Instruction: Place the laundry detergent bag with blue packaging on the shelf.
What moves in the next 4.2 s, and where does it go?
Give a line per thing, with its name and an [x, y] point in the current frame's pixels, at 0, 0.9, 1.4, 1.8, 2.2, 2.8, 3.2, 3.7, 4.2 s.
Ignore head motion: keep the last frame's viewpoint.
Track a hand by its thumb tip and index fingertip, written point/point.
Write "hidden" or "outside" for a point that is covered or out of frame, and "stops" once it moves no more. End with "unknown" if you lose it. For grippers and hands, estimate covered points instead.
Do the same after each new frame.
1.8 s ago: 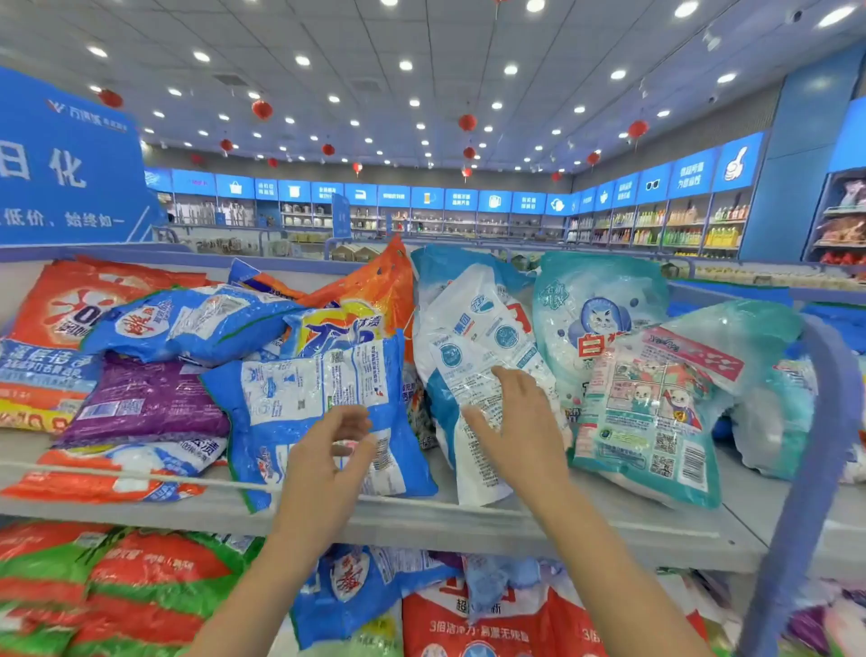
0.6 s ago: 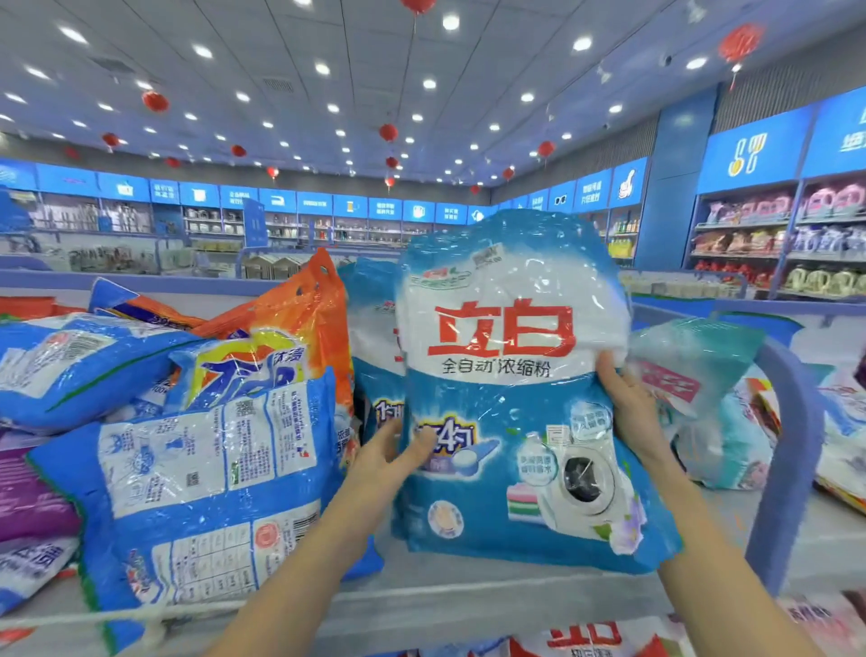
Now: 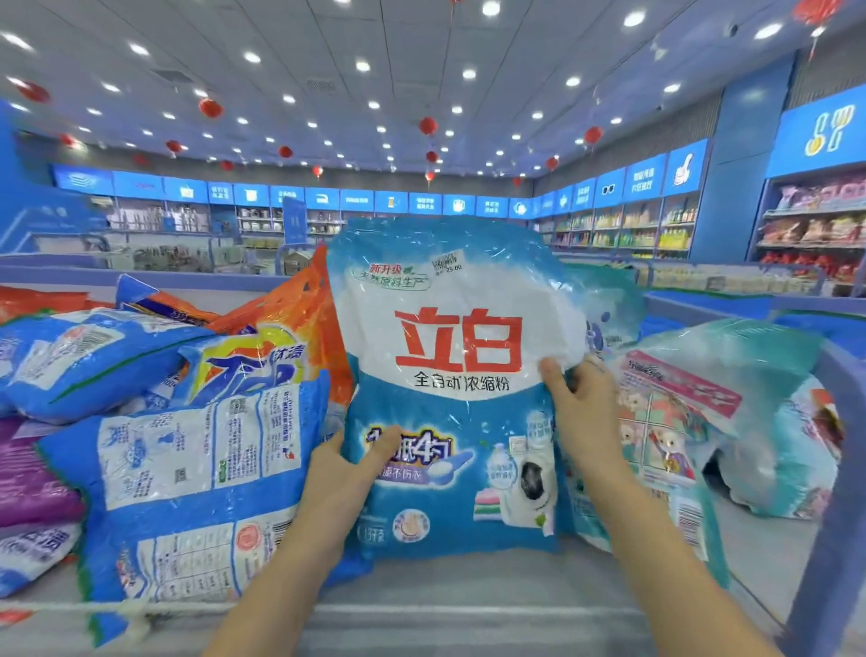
teal and white Liby detergent bag: [457, 390] [446, 406] [452, 400] [455, 396] [446, 396] [519, 413] stops
light teal White Cat detergent bag: [683, 440] [683, 440] [683, 440] [683, 440] [670, 447] [676, 458] [690, 447] [609, 451] [533, 446]
left hand: [395, 429]/[392, 431] [381, 384]/[384, 407] [359, 363]/[372, 375] [535, 494]/[512, 409] [530, 507]/[502, 439] [630, 536]/[591, 440] [677, 520]/[586, 440] [571, 530]/[503, 477] [482, 533]/[447, 467]
right hand: [544, 356]/[560, 391] [551, 360]/[540, 385] [598, 399]/[625, 364] [659, 438]/[745, 420] [662, 422]/[705, 423] [614, 433]/[629, 397] [669, 452]/[646, 401] [608, 353]/[597, 360] [603, 331]/[590, 382]

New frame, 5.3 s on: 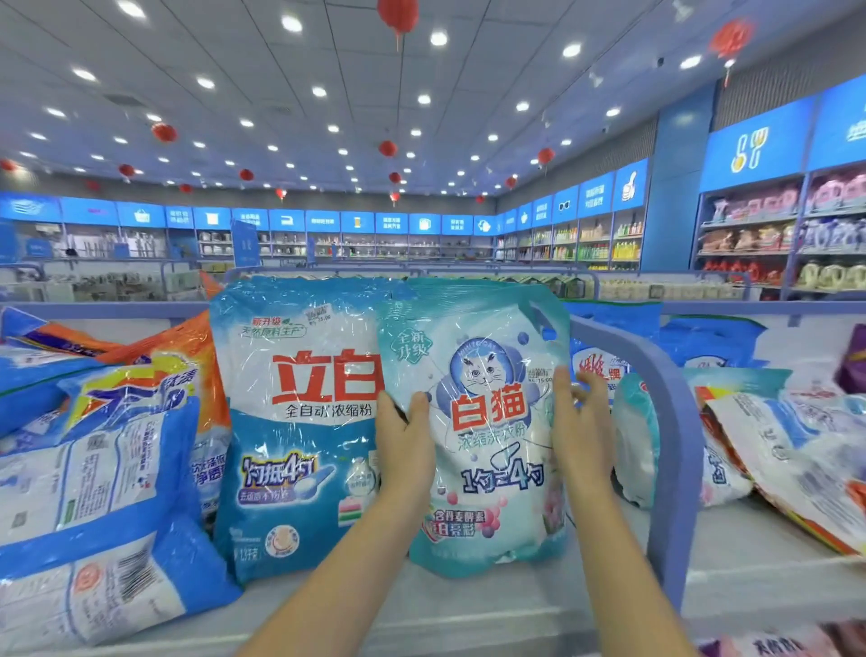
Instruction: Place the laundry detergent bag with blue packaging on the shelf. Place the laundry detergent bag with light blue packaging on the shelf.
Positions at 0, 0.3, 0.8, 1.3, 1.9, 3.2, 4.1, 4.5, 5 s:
teal and white Liby detergent bag: [309, 420] [309, 420] [318, 414] [328, 420] [273, 422] stops
light teal White Cat detergent bag: [480, 423] [496, 422] [499, 420] [509, 420] [495, 418] stops
blue Diao detergent bag: [95, 531] [95, 531] [95, 531] [95, 531] [95, 531] [63, 531] [52, 469] [110, 456] [133, 470]
left hand: [420, 390]/[411, 380] [437, 383]/[438, 383] [398, 440]/[372, 385] [345, 515]/[344, 433] [49, 513]/[37, 460] outside [26, 419]/outside [14, 432]/outside outside
right hand: [565, 368]/[568, 378] [562, 416]/[545, 438] [568, 409]/[555, 445] [572, 412]/[551, 444] [384, 455]/[398, 414] [63, 422]/[92, 423] [148, 397]/[158, 401] [139, 377]/[163, 363] [193, 356]/[176, 381]

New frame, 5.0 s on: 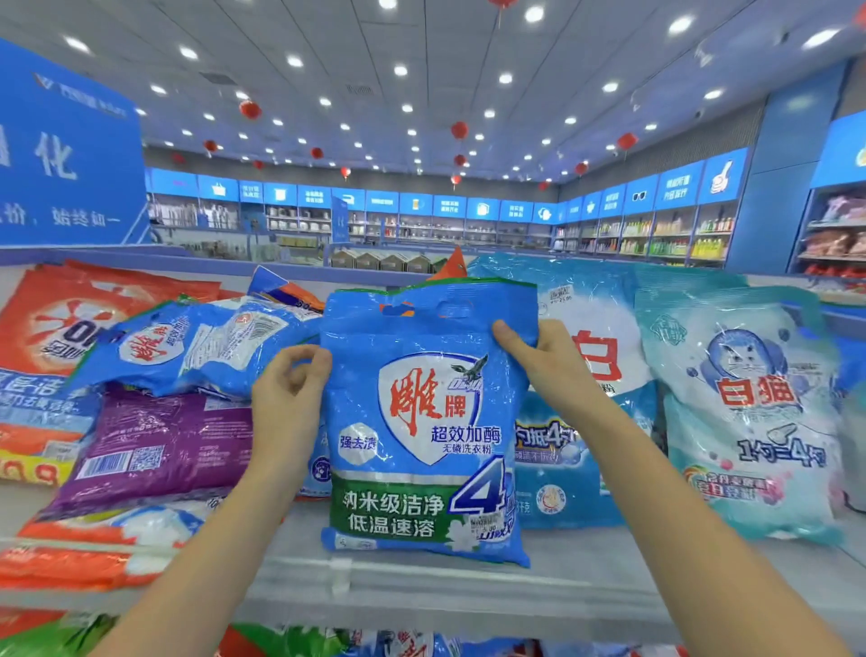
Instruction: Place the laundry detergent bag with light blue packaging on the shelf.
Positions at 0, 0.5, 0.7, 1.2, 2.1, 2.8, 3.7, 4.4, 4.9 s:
blue Diao detergent bag: [426, 420] [432, 419] [441, 411] [724, 387] outside outside outside [836, 394] [820, 420]
left hand: [336, 352]/[333, 354] [410, 494]/[405, 441] [421, 484]/[419, 440] [699, 442]/[648, 408] outside outside outside [825, 384]/[769, 390] [824, 396]/[749, 415]
right hand: [495, 322]/[485, 343] [517, 298]/[506, 335] [526, 292]/[506, 324] outside outside outside outside outside outside

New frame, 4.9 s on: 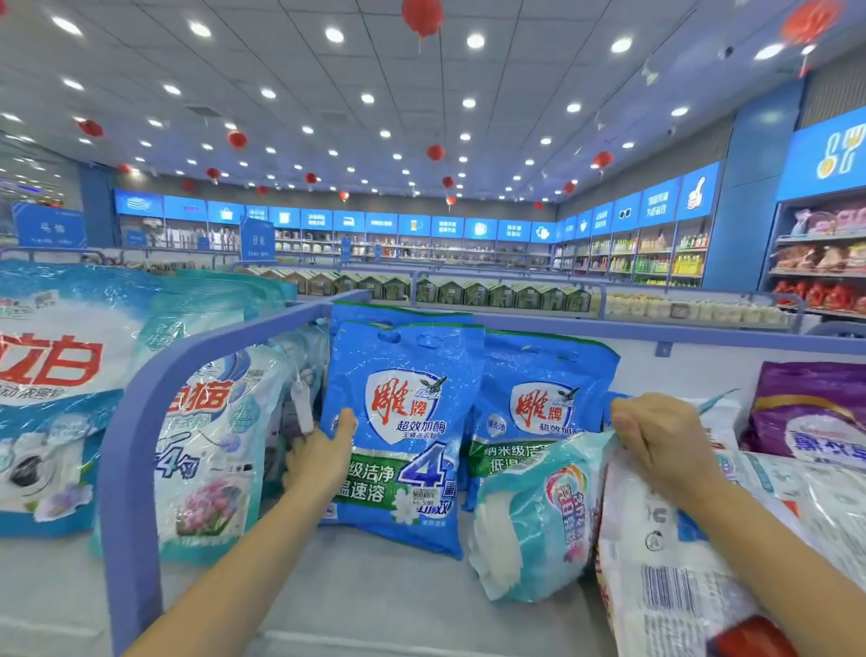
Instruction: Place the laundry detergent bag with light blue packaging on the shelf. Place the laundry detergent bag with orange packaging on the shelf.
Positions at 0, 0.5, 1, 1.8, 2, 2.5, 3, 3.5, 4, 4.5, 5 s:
light teal White Cat detergent bag: [544, 512] [556, 534] [572, 507] [449, 441] [408, 459] [399, 460] [379, 425] [437, 563] outside outside [73, 407]
orange and white OMO detergent bag: [683, 562] [714, 582] [714, 570] [692, 582] stops
left hand: [348, 407]/[321, 427] [666, 462]/[608, 443] [609, 389]/[585, 409] [344, 371]/[363, 389] [325, 400]/[348, 415] [306, 409]/[341, 424] [370, 496]/[362, 454] outside/[397, 595] outside outside [17, 491]/[115, 443]
right hand: [617, 393]/[625, 425] [610, 395]/[635, 421] [690, 484]/[709, 448] [533, 381]/[512, 389] [510, 378]/[506, 389] [448, 526]/[464, 465] [452, 449]/[460, 442] [580, 554]/[553, 548] [123, 502]/[178, 456] [105, 517]/[74, 493] [200, 466]/[244, 462]

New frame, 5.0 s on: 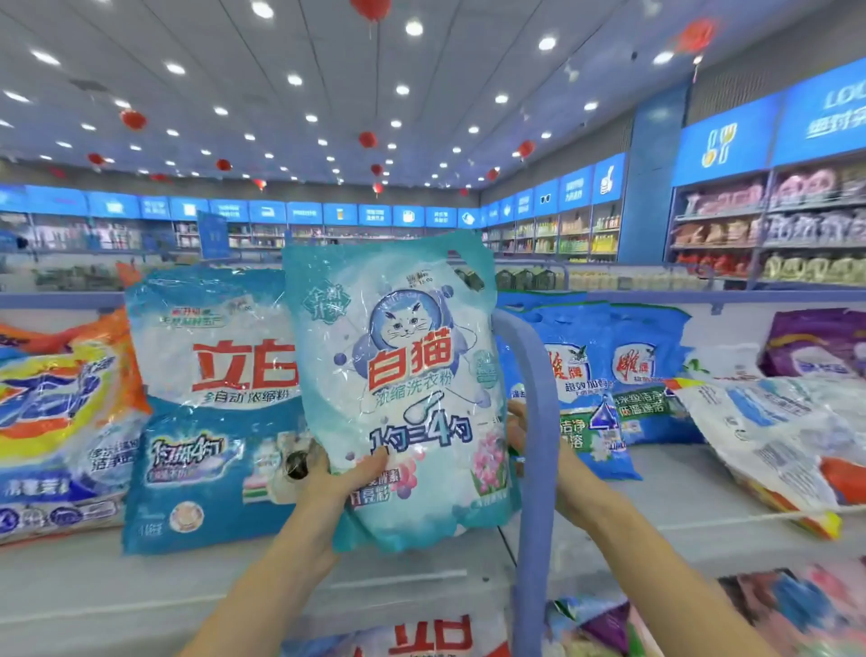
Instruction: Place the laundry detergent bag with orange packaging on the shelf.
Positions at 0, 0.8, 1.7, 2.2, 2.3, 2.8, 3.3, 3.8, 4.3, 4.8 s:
light teal White Cat detergent bag: [409, 390] [431, 421] [425, 421] [436, 421] [436, 419] [400, 412] stops
blue Diao detergent bag: outside outside outside outside outside outside outside outside outside [22, 382]
left hand: [400, 464]/[376, 427] [412, 505]/[399, 468] [385, 503]/[381, 460] [271, 515]/[271, 478] [228, 520]/[223, 493] outside outside outside outside outside
right hand: [502, 427]/[502, 425] [489, 458]/[497, 450] [371, 463]/[391, 402] [381, 466]/[413, 415] [379, 468]/[413, 414] [220, 468]/[279, 430] outside outside outside [10, 319]/[40, 320]

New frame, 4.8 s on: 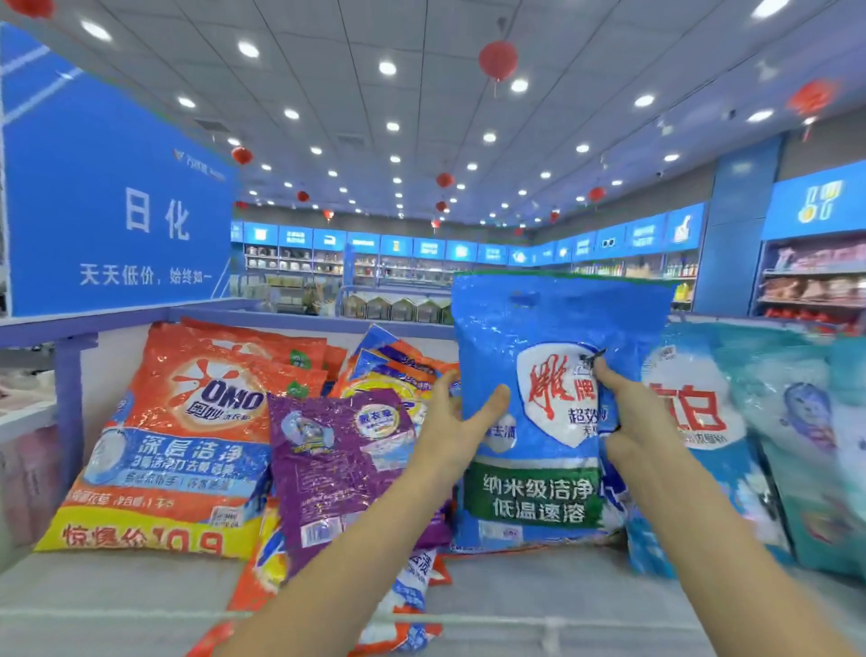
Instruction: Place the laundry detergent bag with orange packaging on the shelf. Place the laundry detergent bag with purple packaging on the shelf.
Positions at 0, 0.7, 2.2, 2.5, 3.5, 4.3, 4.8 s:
blue Diao detergent bag: [548, 410] [577, 467] outside outside outside outside outside
left hand: [509, 389]/[481, 369] [502, 427]/[514, 464] outside outside outside outside outside
right hand: [586, 360]/[575, 360] [655, 398]/[646, 426] outside outside outside outside unknown

